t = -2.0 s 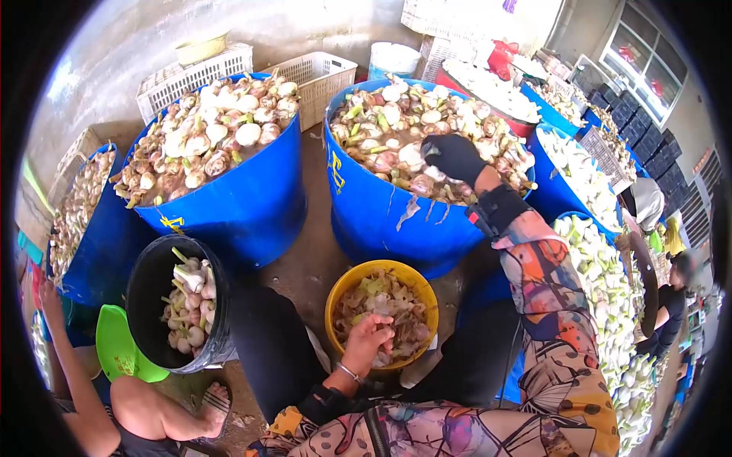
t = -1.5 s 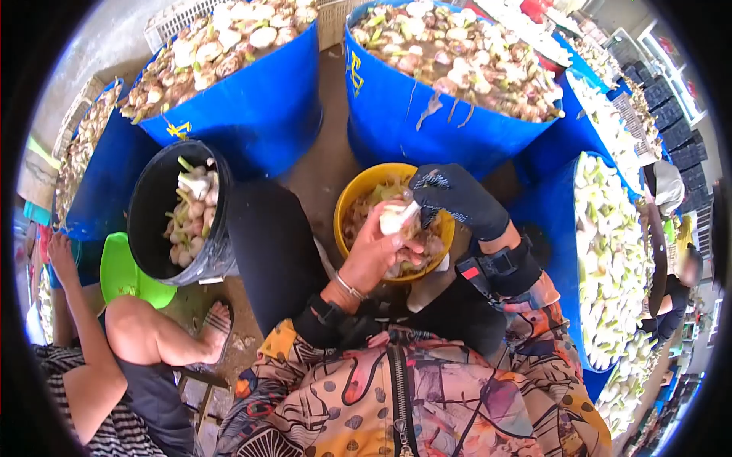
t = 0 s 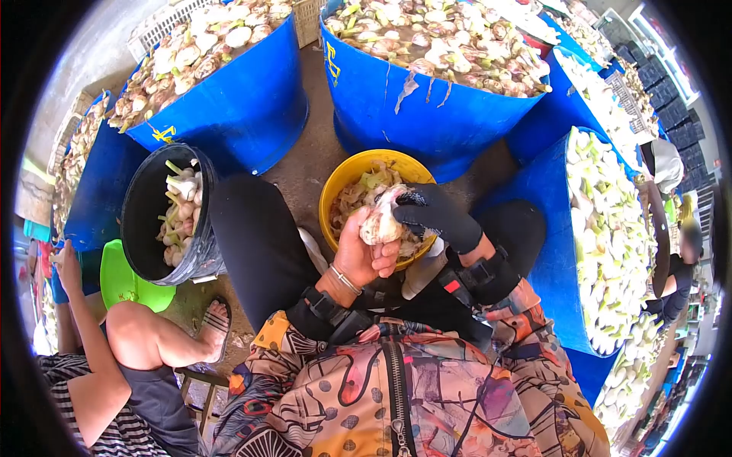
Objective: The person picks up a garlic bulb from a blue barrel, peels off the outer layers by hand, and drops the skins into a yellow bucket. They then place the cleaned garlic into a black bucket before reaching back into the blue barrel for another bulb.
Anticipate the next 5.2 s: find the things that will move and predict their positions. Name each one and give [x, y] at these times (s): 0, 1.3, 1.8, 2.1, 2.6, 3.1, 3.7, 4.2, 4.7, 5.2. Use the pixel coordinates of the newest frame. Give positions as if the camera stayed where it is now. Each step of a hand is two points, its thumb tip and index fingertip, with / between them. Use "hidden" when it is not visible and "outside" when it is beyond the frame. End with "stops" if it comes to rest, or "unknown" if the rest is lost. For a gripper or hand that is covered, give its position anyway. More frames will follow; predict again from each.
large garlic bulb with stem: [381, 224] [395, 222] [384, 227] [390, 223] [368, 216] [376, 229] [375, 217] [369, 212] [351, 202] [355, 208]
small metal peeling blade: hidden hidden hidden hidden [404, 187] [387, 217] hidden hidden hidden hidden
left hand: [363, 205]/[392, 227] [386, 219]/[399, 211] [393, 227]/[387, 212] [403, 238]/[396, 203] [381, 232]/[366, 190] [387, 249]/[384, 206] [365, 225]/[367, 193] [352, 199]/[372, 192] [325, 194]/[350, 182] [338, 200]/[350, 190]
right hand: [398, 212]/[389, 205] [401, 197]/[389, 191] [395, 204]/[386, 201] [415, 161]/[412, 162] [404, 198]/[395, 183] [397, 219]/[390, 212] [388, 197]/[387, 199] [395, 212]/[389, 215] [410, 200]/[411, 193] [367, 211]/[374, 205]

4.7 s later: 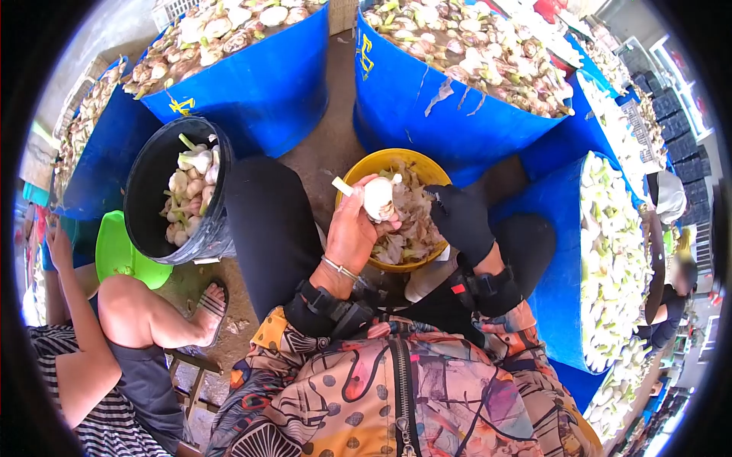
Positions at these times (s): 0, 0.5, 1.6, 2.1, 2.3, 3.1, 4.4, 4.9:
large garlic bulb with stem: [379, 199] [381, 205] [386, 196] [391, 206] [389, 200] [401, 205] [409, 213] [423, 211]
left hand: [355, 187]/[379, 178] [364, 195]/[376, 187] [360, 190]/[379, 183] [368, 198]/[388, 198] [365, 195]/[388, 195] [387, 204]/[393, 189] [401, 221]/[414, 201] [416, 225]/[428, 207]
right hand: [435, 203]/[436, 196] [393, 210]/[400, 204] [417, 208]/[419, 190] [406, 215]/[410, 197] [411, 208]/[411, 192] [436, 209]/[434, 190] [429, 206]/[437, 202] [437, 197]/[433, 183]

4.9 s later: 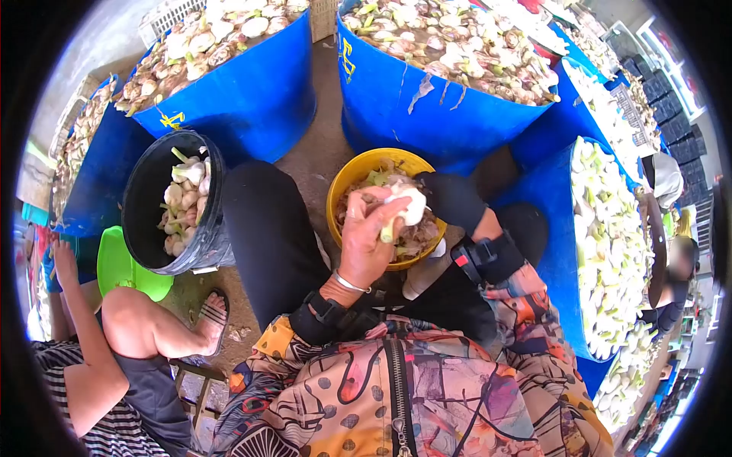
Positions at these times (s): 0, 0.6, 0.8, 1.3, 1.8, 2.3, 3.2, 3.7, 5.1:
large garlic bulb with stem: [406, 206] [413, 197] [405, 212] [414, 212] [426, 195] [433, 194] hidden hidden hidden
small garlic bulb with long thin stem: hidden hidden hidden hidden hidden hidden hidden [458, 61] [391, 176]
left hand: [401, 220]/[410, 202] [386, 209]/[386, 187] [395, 213]/[394, 205] [394, 218]/[396, 209] [391, 205]/[392, 197] [378, 191]/[380, 198] [405, 205]/[405, 202] [399, 187]/[402, 179] [375, 171]/[401, 178]
right hand: [425, 193]/[420, 179] [431, 204]/[422, 177] [420, 218]/[409, 188] [428, 197]/[416, 190] [425, 196]/[420, 181] [427, 198]/[423, 183] [487, 55]/[492, 50] [468, 48]/[470, 46] [413, 168]/[403, 160]

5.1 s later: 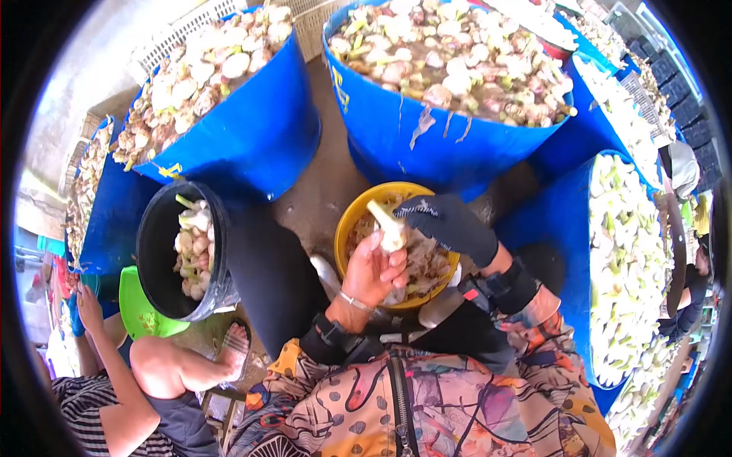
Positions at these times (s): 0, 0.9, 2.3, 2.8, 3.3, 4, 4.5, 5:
small garlic bulb with long thin stem: [391, 234] [402, 224] [385, 237] [388, 241] [398, 246] [365, 217] [381, 221] [406, 253]
left hand: [374, 230]/[402, 234] [376, 216]/[406, 225] [399, 254]/[391, 219] [395, 250]/[390, 216] [392, 248]/[397, 227] [351, 218]/[365, 212] [377, 231]/[379, 200] [399, 268]/[413, 224]
right hand: [414, 224]/[403, 213] [411, 204]/[409, 203] [408, 232]/[408, 222] [410, 226]/[406, 214] [409, 234]/[406, 227] [400, 255]/[399, 248] [401, 229]/[409, 231] [410, 226]/[413, 223]

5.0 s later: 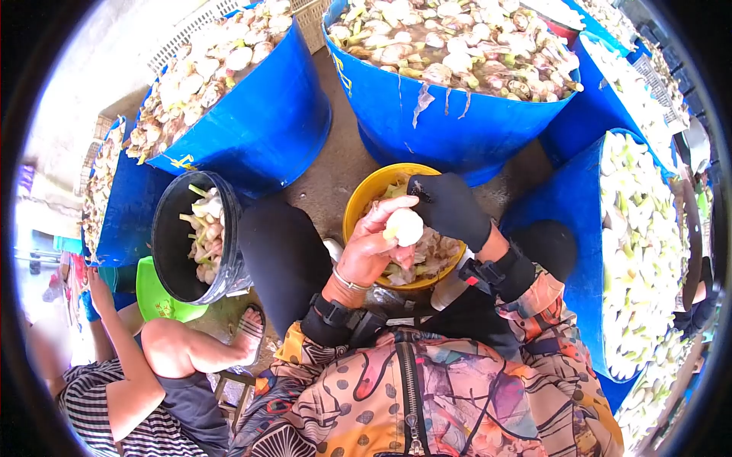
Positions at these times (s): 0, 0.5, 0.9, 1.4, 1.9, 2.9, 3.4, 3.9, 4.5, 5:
small garlic bulb with long thin stem: [404, 227] [413, 254] [399, 233] [397, 228] [397, 230] [384, 230] [381, 247] [282, 215] hidden hidden
small metal peeling blade: hidden hidden hidden hidden hidden hidden [398, 227] [411, 146] [409, 155] [408, 162]
left hand: [397, 242]/[411, 198] [405, 274]/[405, 202] [398, 244]/[394, 214] [394, 241]/[390, 216] [375, 225]/[394, 212] [363, 218]/[393, 219] [358, 227]/[388, 261] [254, 208]/[291, 194] [245, 179]/[234, 156] [400, 219]/[397, 189]
right hand: [410, 202]/[414, 199] [420, 231]/[412, 218] [411, 226]/[411, 215] [421, 190]/[416, 194] [406, 200]/[407, 196] [401, 221]/[407, 214] [403, 236]/[392, 225] [429, 171]/[416, 155] [479, 51]/[483, 42] [410, 181]/[404, 167]

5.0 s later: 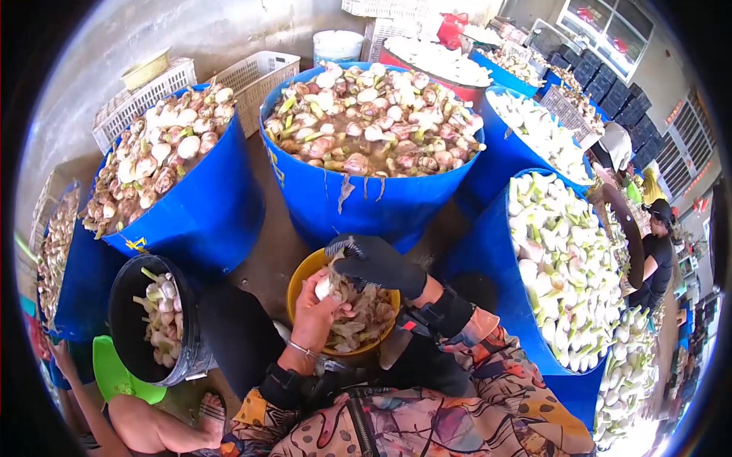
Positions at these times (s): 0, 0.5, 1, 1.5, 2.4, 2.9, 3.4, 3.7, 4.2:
garlic bulb with thick green stem: [329, 287] [325, 289] [326, 301] [334, 309] [341, 312] [336, 310] [329, 314] [346, 316] [353, 312]
left hand: [337, 293]/[331, 269] [329, 295]/[325, 270] [303, 291]/[337, 288] [315, 294]/[346, 300] [322, 297]/[335, 291] [336, 309]/[336, 290] [330, 317]/[329, 291] [352, 326]/[346, 299] [361, 329]/[350, 302]
right hand: [341, 261]/[335, 250] [345, 293]/[335, 286] [346, 293]/[337, 288] [342, 302]/[332, 295] [345, 294]/[339, 292] [357, 275]/[349, 274] [345, 292]/[343, 282] [342, 285]/[337, 283] [359, 264]/[355, 254]

